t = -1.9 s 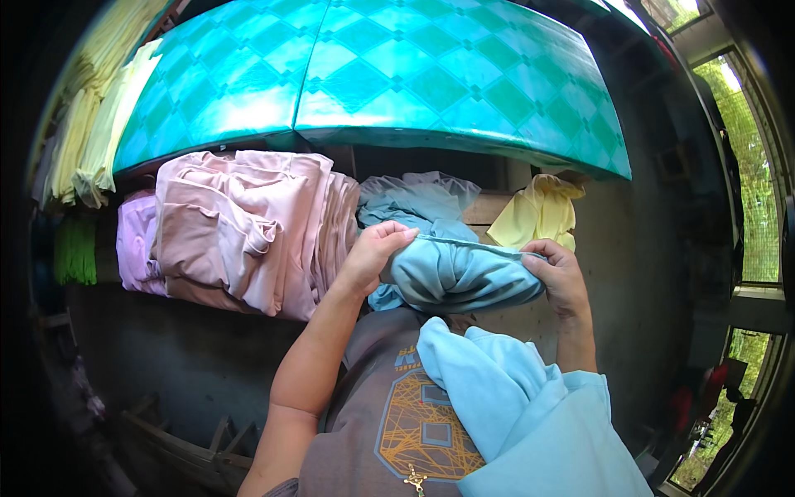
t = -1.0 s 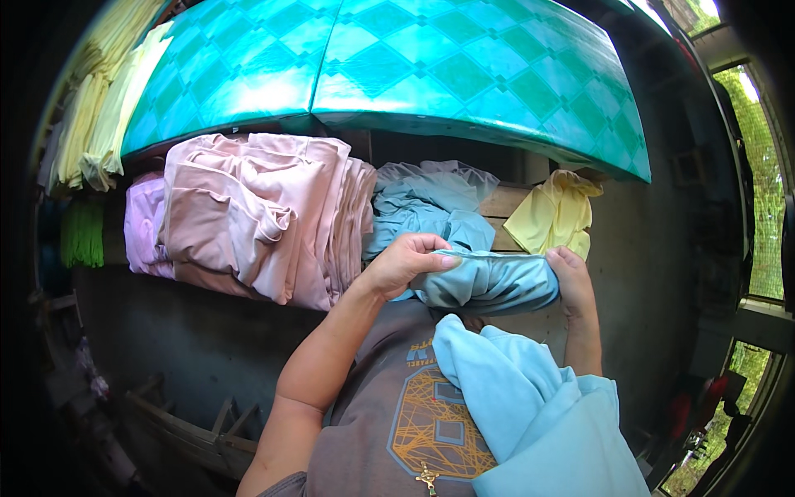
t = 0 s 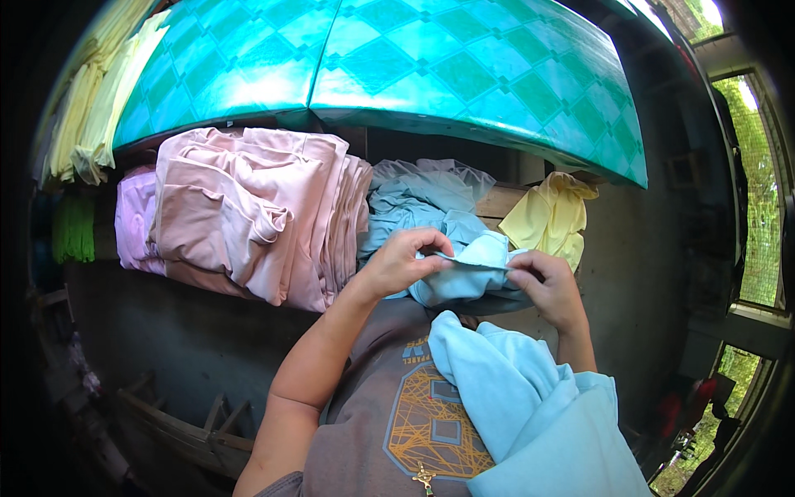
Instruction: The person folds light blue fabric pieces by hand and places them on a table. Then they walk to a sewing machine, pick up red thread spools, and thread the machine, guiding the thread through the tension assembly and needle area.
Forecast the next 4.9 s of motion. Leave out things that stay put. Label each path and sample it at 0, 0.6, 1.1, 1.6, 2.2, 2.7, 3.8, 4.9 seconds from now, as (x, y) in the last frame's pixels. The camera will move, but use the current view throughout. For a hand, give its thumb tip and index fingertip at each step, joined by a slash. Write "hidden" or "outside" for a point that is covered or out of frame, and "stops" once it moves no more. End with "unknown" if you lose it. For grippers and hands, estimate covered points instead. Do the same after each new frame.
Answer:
light blue sewn fabric piece: (470, 273) (455, 262) (451, 260) (460, 260) (443, 275) (450, 276) (457, 276) (427, 275)
left hand: (445, 267)/(448, 257) (411, 236)/(414, 228) (408, 239)/(410, 229) (396, 223)/(395, 208) (412, 259)/(430, 255) (442, 283)/(449, 265) (447, 269)/(454, 254) (410, 267)/(418, 248)
right hand: (512, 277)/(511, 269) (455, 330)/(445, 313) (476, 300)/(479, 273) (522, 254)/(523, 256) (470, 298)/(472, 270) (463, 294)/(484, 241) (498, 266)/(494, 277) (463, 278)/(464, 261)

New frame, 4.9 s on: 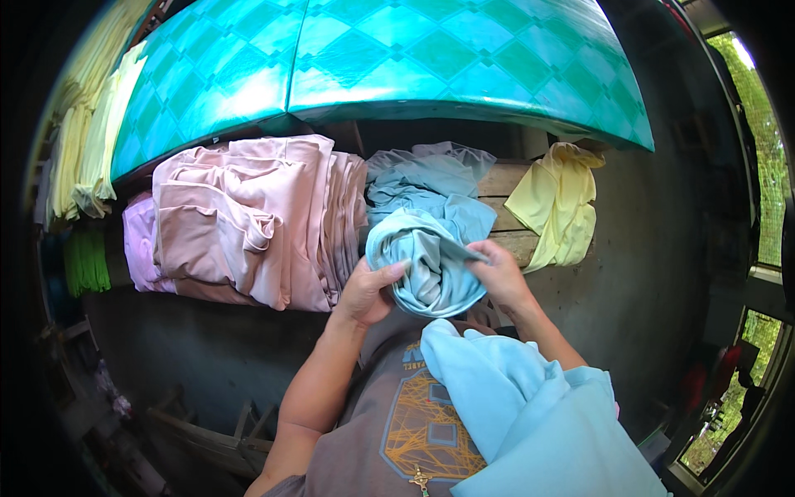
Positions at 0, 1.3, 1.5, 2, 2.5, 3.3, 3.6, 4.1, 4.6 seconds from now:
light blue sewn fabric piece: (425, 263) (390, 268) (384, 268) (389, 259) (387, 259) (402, 272) (409, 268) (411, 258) (428, 253)
left hand: (403, 257)/(411, 237) (397, 262)/(405, 234) (363, 258)/(380, 239) (406, 264)/(387, 222) (422, 268)/(407, 225) (426, 266)/(415, 223) (437, 266)/(432, 223) (434, 267)/(431, 223) (451, 275)/(467, 250)
right hand: (465, 263)/(465, 245) (450, 288)/(454, 273) (445, 303)/(455, 295) (456, 314)/(461, 303) (469, 306)/(473, 293) (478, 326)/(490, 313) (487, 305)/(502, 295) (491, 268)/(501, 266) (498, 209)/(509, 207)

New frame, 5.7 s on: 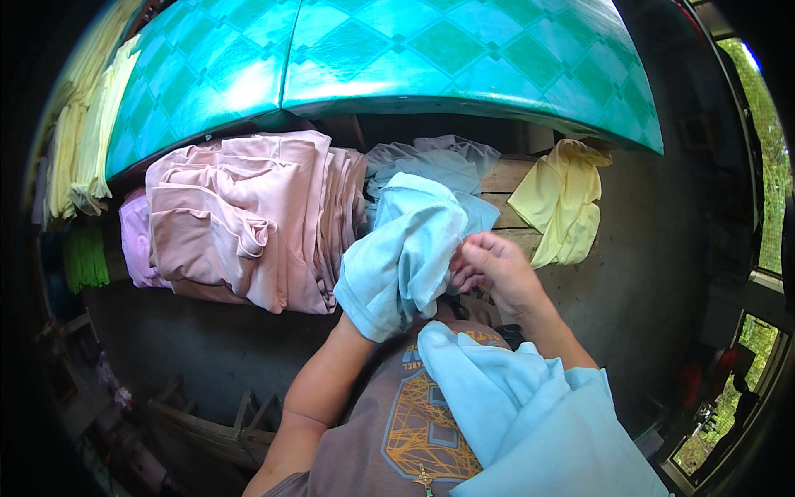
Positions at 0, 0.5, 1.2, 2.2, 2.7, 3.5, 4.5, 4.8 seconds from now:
light blue sewn fabric piece: (404, 255) (423, 252) (427, 255) (465, 277) (483, 279) (465, 278) (504, 269) (530, 283)
left hand: (432, 271)/(430, 236) (425, 264)/(423, 229) (442, 252)/(439, 228) (373, 276)/(381, 265) (465, 286)/(468, 283) (454, 316)/(450, 314) (552, 320)/(559, 280) (538, 251)/(546, 251)
right hand: (469, 245)/(465, 250) (495, 295)/(496, 285) (501, 321)/(498, 301) (525, 271)/(526, 262) (527, 290)/(527, 283) (527, 281)/(527, 275) (608, 275)/(610, 270) (595, 300)/(595, 283)

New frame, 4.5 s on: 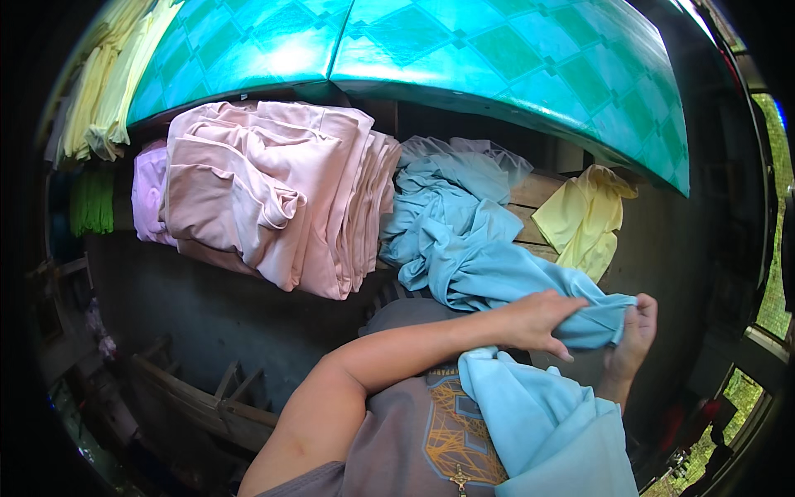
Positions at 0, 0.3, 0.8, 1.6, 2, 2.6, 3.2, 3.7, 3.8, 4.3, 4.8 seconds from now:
light blue sewn fabric piece: (528, 283) (556, 301) (572, 277) (535, 278) (539, 281) (524, 282) (526, 280) (533, 280) (535, 281) (536, 272) (537, 269)
left hand: (566, 341)/(579, 302) (571, 271)/(576, 272) (564, 293)/(578, 231) (523, 267)/(533, 259) (514, 283)/(525, 263) (505, 233)/(512, 233) (499, 241)/(512, 232) (511, 283)/(518, 246) (511, 288)/(517, 247) (531, 240)/(544, 222) (529, 251)/(536, 239)
right hand: (626, 305)/(629, 301) (613, 327)/(615, 311) (569, 280)/(571, 263) (574, 273)/(572, 257) (582, 257)/(574, 241) (575, 274)/(565, 258) (574, 268)/(572, 269) (584, 257)/(586, 260) (587, 254)/(588, 256) (570, 290)/(568, 265) (573, 272)/(570, 250)

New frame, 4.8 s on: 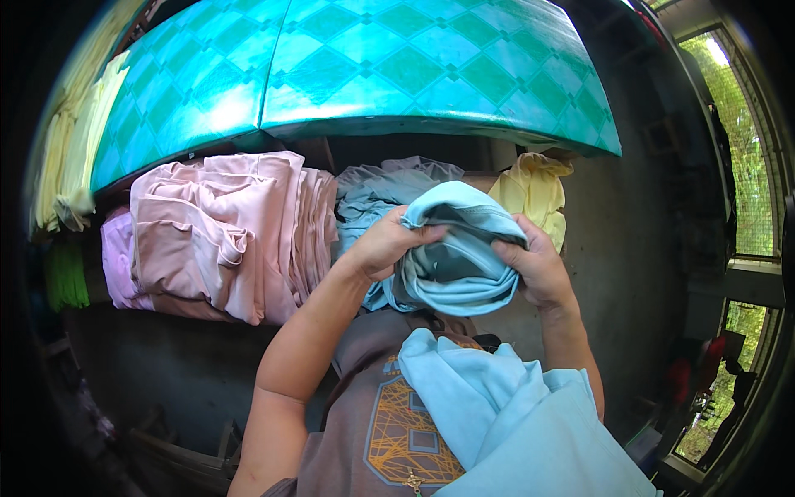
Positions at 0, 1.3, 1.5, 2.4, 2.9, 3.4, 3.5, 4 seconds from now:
light blue sewn fabric piece: (462, 248) (462, 237) (463, 240) (480, 235) (464, 242) (486, 233) (513, 205) (471, 215)
left hand: (449, 234)/(456, 223) (434, 208)/(451, 190) (437, 214)/(451, 193) (458, 247)/(479, 174) (447, 217)/(457, 203) (500, 199)/(520, 158) (498, 176)/(526, 133) (434, 185)/(447, 167)
right hand: (497, 242)/(491, 225) (517, 245)/(507, 219) (518, 251)/(510, 224) (488, 240)/(477, 217) (511, 243)/(497, 232) (503, 219)/(507, 185) (511, 210)/(517, 183) (533, 220)/(522, 186)

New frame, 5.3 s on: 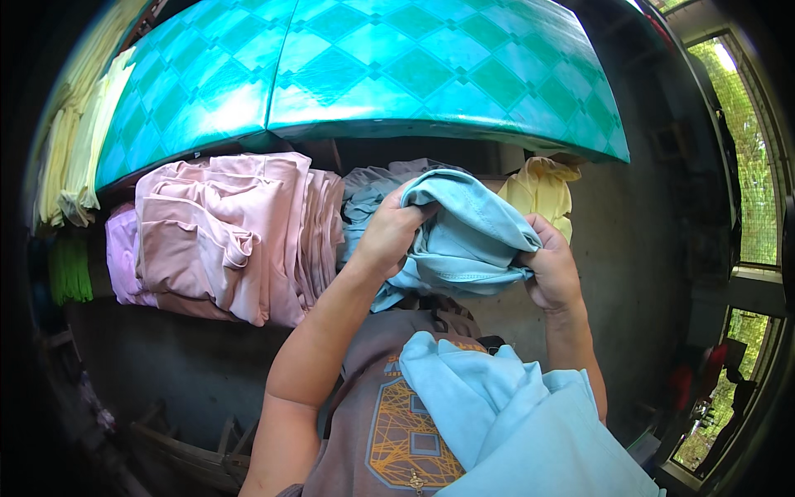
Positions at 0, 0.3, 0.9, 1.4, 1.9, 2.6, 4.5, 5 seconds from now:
light blue sewn fabric piece: (467, 236) (472, 240) (463, 235) (479, 240) (465, 241) (478, 240) (477, 248) (495, 244)
left hand: (442, 205)/(450, 184) (453, 222)/(461, 200) (453, 212)/(461, 190) (459, 250)/(467, 227) (449, 222)/(459, 213) (468, 262)/(474, 238) (462, 245)/(462, 222) (473, 283)/(480, 230)
right hand: (514, 252)/(510, 231) (518, 253)/(517, 228) (499, 263)/(491, 245) (521, 256)/(511, 214) (483, 282)/(479, 247) (505, 253)/(493, 238) (517, 286)/(506, 250) (526, 270)/(523, 227)

